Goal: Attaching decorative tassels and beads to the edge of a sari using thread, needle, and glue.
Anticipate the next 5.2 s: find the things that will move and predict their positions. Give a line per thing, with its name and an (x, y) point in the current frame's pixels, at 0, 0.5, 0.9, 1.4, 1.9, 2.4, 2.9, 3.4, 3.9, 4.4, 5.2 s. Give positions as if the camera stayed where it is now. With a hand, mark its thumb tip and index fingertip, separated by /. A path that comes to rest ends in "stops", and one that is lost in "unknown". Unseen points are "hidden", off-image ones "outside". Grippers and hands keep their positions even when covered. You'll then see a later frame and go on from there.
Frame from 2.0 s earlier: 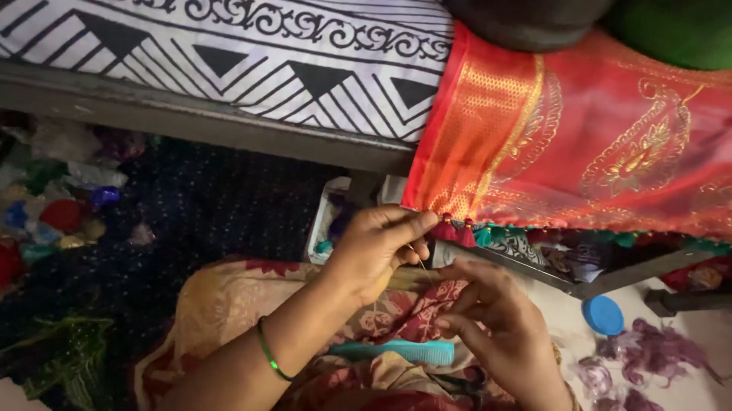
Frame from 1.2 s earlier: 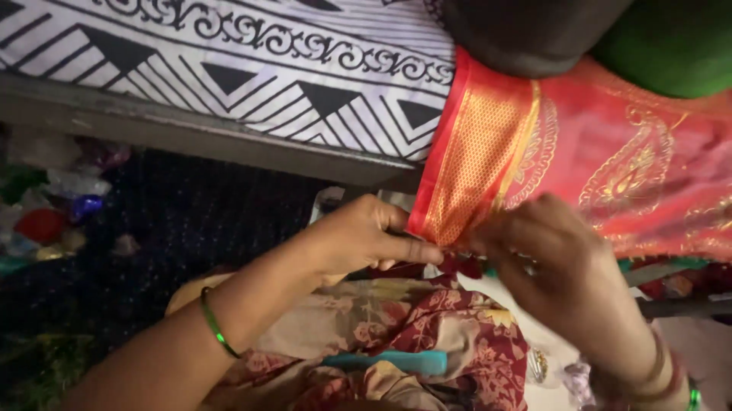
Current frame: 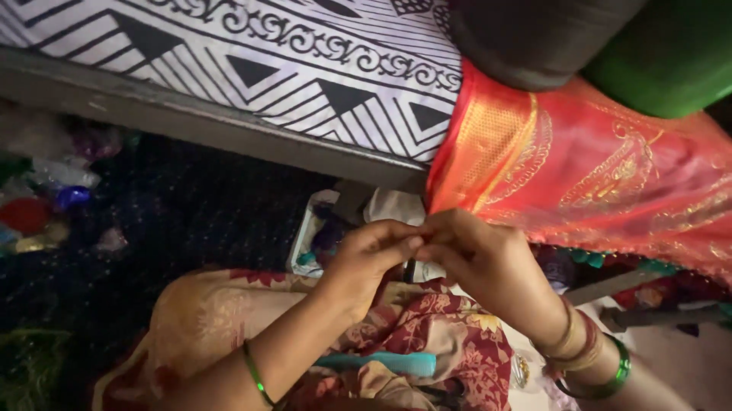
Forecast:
left hand: (416, 243)/(422, 236) (408, 246)/(403, 239) (418, 244)/(422, 243) (412, 244)/(401, 236) (416, 242)/(415, 238) (426, 264)/(408, 256) (406, 231)/(399, 225) (428, 259)/(423, 253) (416, 251)/(412, 247) (418, 248)/(418, 239) (412, 249)/(408, 247)
right hand: (426, 254)/(431, 231) (419, 247)/(400, 224) (433, 226)/(431, 216) (439, 241)/(414, 221) (450, 221)/(445, 215) (438, 241)/(432, 246) (433, 244)/(428, 243) (436, 244)/(440, 239) (446, 247)/(438, 232) (440, 251)/(432, 231) (434, 242)/(442, 219)

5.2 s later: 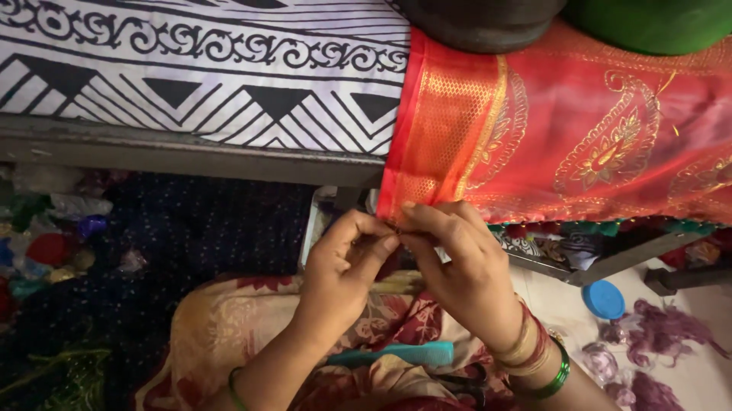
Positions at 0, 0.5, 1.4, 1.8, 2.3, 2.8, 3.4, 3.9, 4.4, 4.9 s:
thin gold tying thread: (398, 232) hidden hidden (417, 245) (401, 235) (400, 232) (413, 243) (425, 252) (422, 255) (396, 246)
left hand: (394, 240)/(390, 239) (399, 249)/(398, 244) (406, 266)/(395, 253) (389, 257)/(401, 237) (379, 222)/(371, 225) (407, 250)/(403, 240) (386, 248)/(381, 237) (423, 265)/(416, 257) (388, 237)/(400, 231) (383, 254)/(377, 252)
right hand: (413, 232)/(415, 208) (430, 236)/(418, 219) (412, 248)/(416, 244) (441, 256)/(439, 247) (443, 254)/(415, 240) (429, 249)/(419, 237) (407, 249)/(395, 227) (432, 266)/(430, 253) (442, 242)/(452, 241) (420, 326)/(412, 315)

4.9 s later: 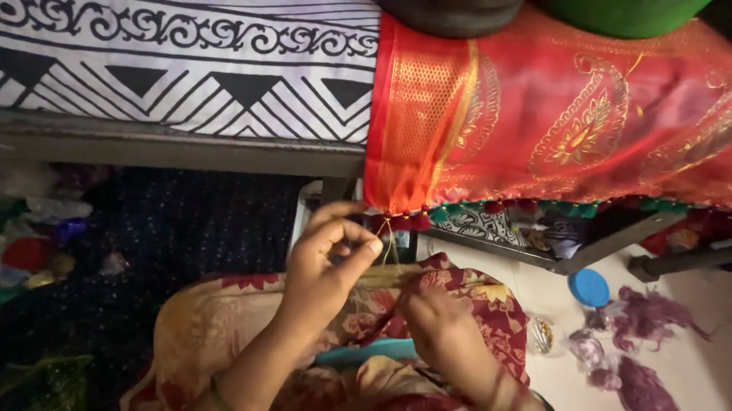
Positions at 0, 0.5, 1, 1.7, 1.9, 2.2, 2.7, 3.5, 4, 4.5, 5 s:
black-handled scissors: hidden hidden (510, 334) (452, 263) (450, 258) (451, 264) (518, 265) (481, 217) (456, 245) (436, 349) (436, 349)
maroon thread bundle: (375, 226) (375, 226) (375, 226) (375, 226) (375, 226) (375, 226) (375, 180) (384, 214) (369, 250) (289, 319) (298, 302)
thin gold tying thread: (389, 237) (361, 214) (365, 193) (343, 186) (339, 193) (341, 192) hidden hidden hidden hidden hidden
left hand: (375, 245)/(370, 244) (349, 208)/(345, 212) (352, 208)/(355, 207) (335, 186)/(330, 194) (335, 187)/(330, 194) (334, 184)/(336, 190) (378, 175)/(384, 172) (379, 200)/(389, 207) (357, 234)/(366, 239) (247, 360)/(261, 362) (227, 320)/(242, 321)

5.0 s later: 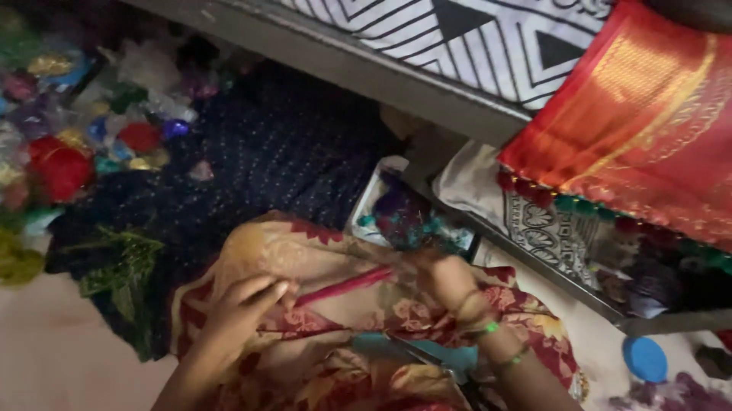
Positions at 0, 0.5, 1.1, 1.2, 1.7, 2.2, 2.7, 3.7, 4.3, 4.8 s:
maroon thread bundle: (341, 288) (569, 259) (643, 328) (626, 319) (549, 277) (516, 263) hidden hidden hidden hidden
left hand: (283, 290)/(294, 294) (440, 267)/(435, 258) (431, 258)/(408, 255) (473, 222)/(470, 199) (541, 200)/(549, 206) (524, 217)/(524, 211) (523, 219)/(520, 217) (565, 195)/(563, 223) (552, 208)/(544, 218) (553, 201)/(557, 223)
right hand: (422, 273)/(404, 254) (511, 257)/(513, 251) outside outside (564, 290)/(569, 286) (520, 259)/(504, 252) (531, 238)/(536, 220) (511, 262)/(507, 259) (602, 246)/(625, 241) (590, 226)/(615, 234)

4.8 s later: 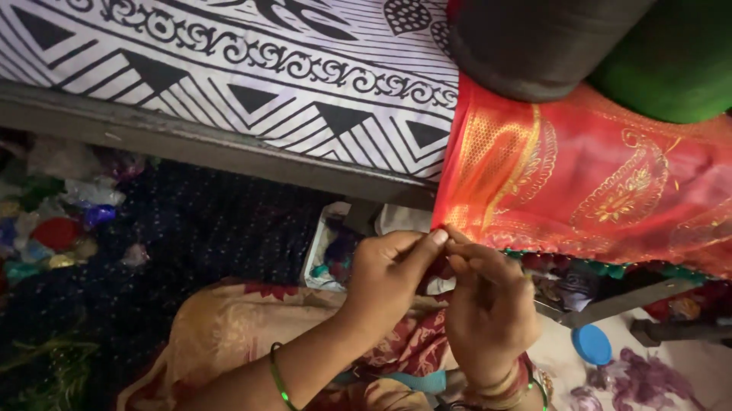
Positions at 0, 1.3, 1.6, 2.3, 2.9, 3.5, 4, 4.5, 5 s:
turquoise plastic comb: (398, 380) (398, 380) (398, 380) (398, 380) (398, 380) (377, 371) (418, 358) (397, 300) (472, 330)
maroon thread bundle: hidden hidden (408, 255) (403, 292) (393, 251) (401, 243) (398, 265) (399, 253) (395, 266)
left hand: (439, 237)/(450, 254) (424, 252)/(426, 237) (409, 238)/(423, 243) (416, 249)/(427, 252) (412, 221)/(410, 223) (422, 214)/(425, 216) (431, 213)/(429, 220) (424, 217)/(422, 222) (422, 229)/(427, 240)

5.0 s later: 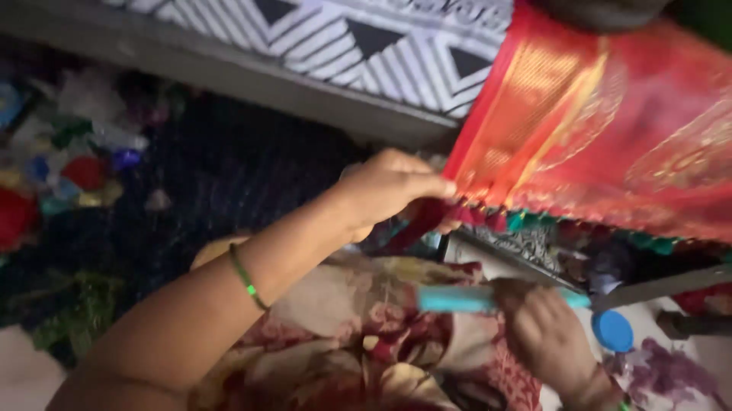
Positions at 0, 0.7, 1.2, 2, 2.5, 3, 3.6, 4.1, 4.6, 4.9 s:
turquoise plastic comb: (499, 299) (545, 272) (471, 336) (450, 371) stops
maroon thread bundle: (414, 226) (424, 218) (421, 241) (453, 241) (476, 277) (422, 269) (448, 249) (434, 254) (432, 246) (420, 253)
left hand: (449, 185)/(453, 199) (444, 187)/(445, 201) (452, 200)/(447, 215) (462, 215)/(457, 199) (459, 231)/(461, 219) (446, 226)/(460, 233) (449, 224)/(450, 199) (437, 219)/(441, 218) stops
right hand: (514, 309)/(502, 281) (507, 270)/(479, 243) (458, 359)/(438, 329) (464, 240)/(450, 248) (484, 290)/(467, 291) (410, 288)/(400, 299) (466, 218)/(454, 214) (445, 252)/(439, 258) outside outside

